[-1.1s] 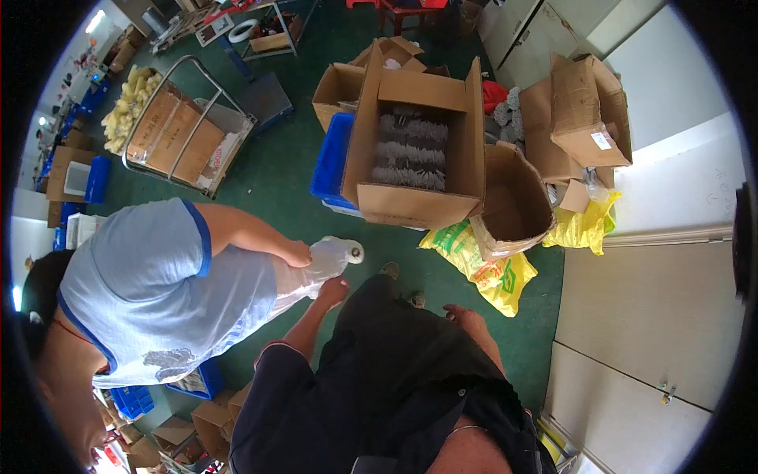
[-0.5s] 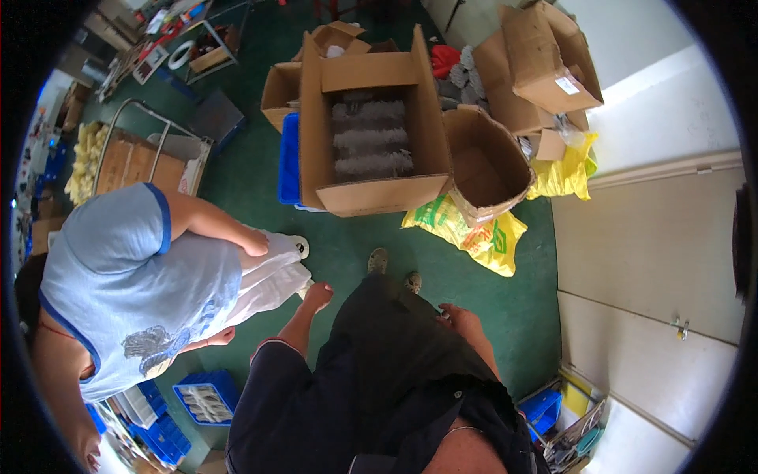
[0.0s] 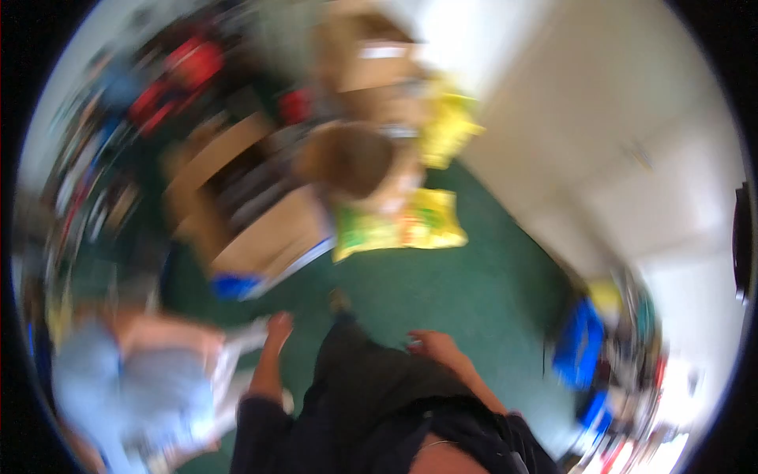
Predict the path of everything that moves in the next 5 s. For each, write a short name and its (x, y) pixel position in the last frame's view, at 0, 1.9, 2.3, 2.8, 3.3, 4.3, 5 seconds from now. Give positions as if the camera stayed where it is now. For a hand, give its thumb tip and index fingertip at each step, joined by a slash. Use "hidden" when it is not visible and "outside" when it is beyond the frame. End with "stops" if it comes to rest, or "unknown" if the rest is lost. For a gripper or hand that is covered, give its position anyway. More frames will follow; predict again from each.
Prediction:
left hand: (292, 319)/(290, 320) (561, 367)/(558, 368) (609, 363)/(609, 363) (627, 404)/(625, 404) (629, 413)/(625, 413) (637, 430)/(634, 431) (641, 418)/(639, 419)
right hand: (410, 350)/(411, 335) (579, 436)/(577, 437) (602, 426)/(599, 426) (612, 426)/(610, 427) (616, 418)/(612, 420) (599, 407)/(599, 404) (596, 433)/(593, 433)

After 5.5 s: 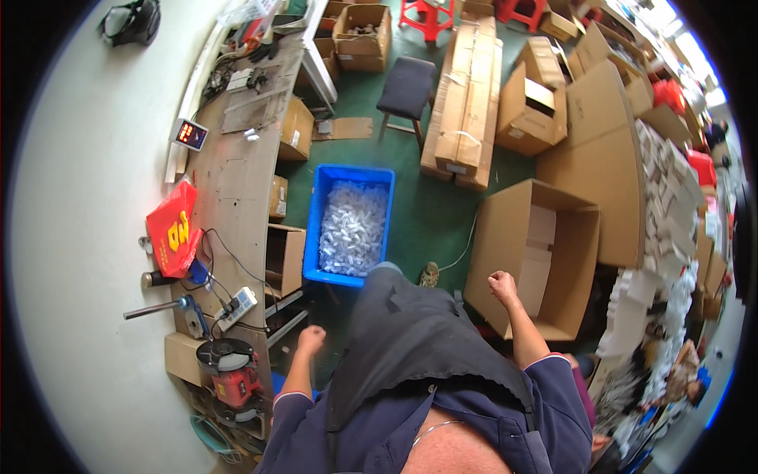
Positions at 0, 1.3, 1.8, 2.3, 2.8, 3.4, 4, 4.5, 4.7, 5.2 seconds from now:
steel ruler: (252, 103) (252, 103) (252, 103) (253, 100) (271, 46) outside hidden hidden hidden hidden
pair of small white wire brushes: (251, 135) (251, 135) (255, 140) (249, 136) (253, 145) (253, 161) (259, 165) (245, 152) (233, 160) (233, 160)
left hand: (322, 332)/(323, 333) (265, 147)/(260, 152) (267, 152)/(262, 155) (253, 138)/(243, 143) (260, 146)/(251, 146) (257, 161)/(251, 162) (264, 163)/(259, 165) (249, 148)/(240, 151) (299, 137)/(299, 143) (363, 96)/(371, 99)
right hand: (491, 277)/(491, 277) (277, 120)/(280, 117) (275, 136)/(273, 133) (291, 97)/(293, 96) (292, 105)/(291, 100) (317, 9)/(322, 9) outside (371, 33)/(379, 30) (370, 53)/(370, 45) (347, 32)/(343, 27)

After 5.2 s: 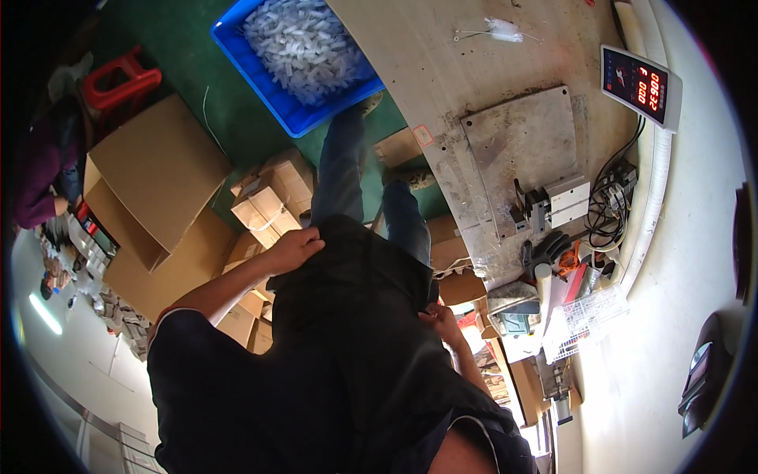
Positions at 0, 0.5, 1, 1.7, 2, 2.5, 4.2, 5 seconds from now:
stool with dark padded seat: hidden (325, 240) (325, 223) hidden hidden hidden hidden hidden
small bunch of white wire brushes: hidden hidden hidden hidden hidden hidden (277, 59) (273, 74)
left hand: (325, 243)/(316, 242) (337, 221)/(339, 201) (327, 215)/(332, 195) (304, 119)/(306, 116) (316, 72)/(314, 64) (330, 67)/(326, 55) (283, 69)/(285, 60) (267, 68)/(268, 63)
right hand: (418, 314)/(428, 319) (461, 265)/(462, 262) (467, 243)/(471, 250) (466, 235)/(465, 248) (474, 213)/(472, 228) (485, 220)/(478, 235) (409, 166)/(409, 173) (287, 88)/(295, 88)

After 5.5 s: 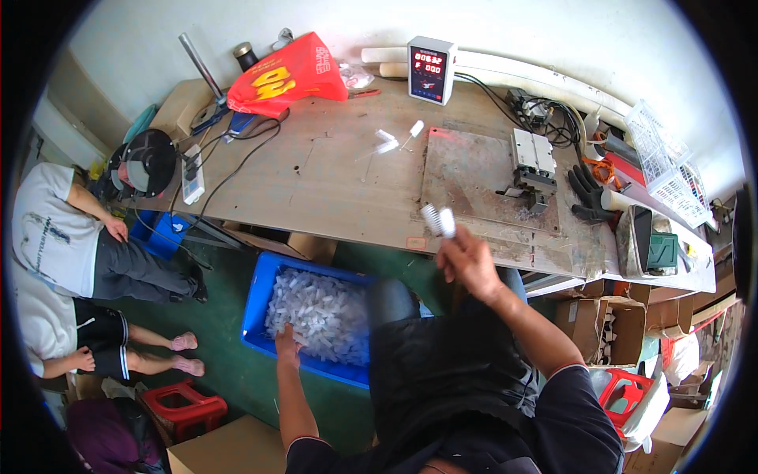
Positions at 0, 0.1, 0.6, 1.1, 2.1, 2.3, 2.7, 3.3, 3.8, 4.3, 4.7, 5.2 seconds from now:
small bunch of white wire brushes: (438, 220) (465, 205) (481, 195) (486, 191) (490, 198) (483, 198) (471, 195) (484, 196) (487, 222) (492, 198) (494, 188) (493, 188)
handful of white wire brushes: hidden hidden (280, 284) (400, 132) (346, 144) (323, 143) (343, 332) hidden hidden hidden (386, 182) (367, 199)
left hand: (288, 322)/(292, 323) (290, 321)/(293, 323) (282, 270)/(283, 270) (399, 141)/(387, 135) (346, 151)/(339, 141) (329, 149)/(314, 139) (355, 327)/(344, 322) (408, 397)/(403, 394) (405, 392)/(400, 391) (346, 344)/(342, 344) (372, 195)/(373, 181) (349, 234)/(331, 219)
right hand: (442, 244)/(437, 241) (468, 228)/(465, 225) (486, 213)/(486, 209) (489, 211)/(488, 208) (495, 213)/(493, 212) (491, 210)/(488, 206) (490, 206)/(487, 200) (495, 208)/(493, 203) (494, 237)/(494, 230) (493, 211)/(491, 208) (493, 204)/(491, 209) (497, 200)/(498, 209)

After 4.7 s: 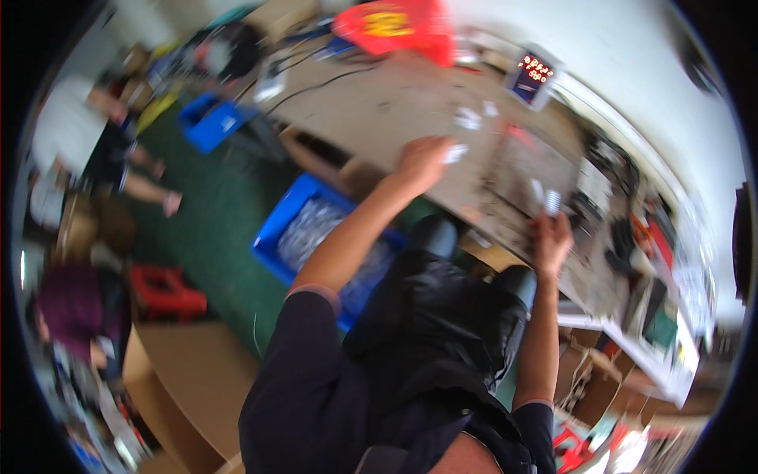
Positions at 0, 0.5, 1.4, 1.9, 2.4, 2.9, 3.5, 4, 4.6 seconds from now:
blue plastic crate of white brushes: (322, 246) (322, 246) (322, 246) (301, 241) (295, 238) stops
small bunch of white wire brushes: (546, 199) (545, 199) (552, 204) (551, 194) (544, 198) (542, 196) (530, 196) (510, 191) (515, 190)
handful of white wire brushes: (455, 153) (436, 159) stops
left hand: (439, 159)/(444, 146) (406, 184)/(397, 163) (388, 328)/(378, 319) (325, 315)/(324, 310) (352, 229)/(349, 221) (496, 222)/(501, 210) (519, 223)/(524, 213) (483, 249)/(495, 249) (500, 267)/(511, 265)
right hand: (540, 212)/(537, 216) (544, 211)/(542, 219) (555, 216)/(558, 218) (550, 208)/(554, 209) (546, 212)/(551, 211) (543, 212)/(548, 210) (530, 211)/(534, 208) (516, 213)/(522, 208) (517, 210)/(522, 206)

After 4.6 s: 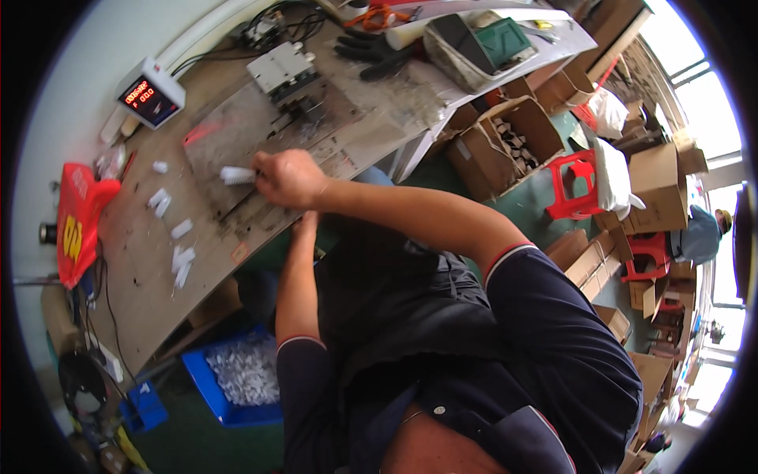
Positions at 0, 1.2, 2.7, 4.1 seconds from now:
small bunch of white wire brushes: (237, 175) (289, 133) (320, 117) (327, 130)
handful of white wire brushes: (182, 257) (182, 257) (161, 222) (183, 169)
left hand: (335, 194)/(337, 181) (196, 264)/(166, 255) (167, 238)/(159, 239) (196, 177)/(196, 167)
right hand: (259, 181)/(258, 171) (304, 147)/(303, 149) (329, 132)/(326, 135) (345, 139)/(342, 126)

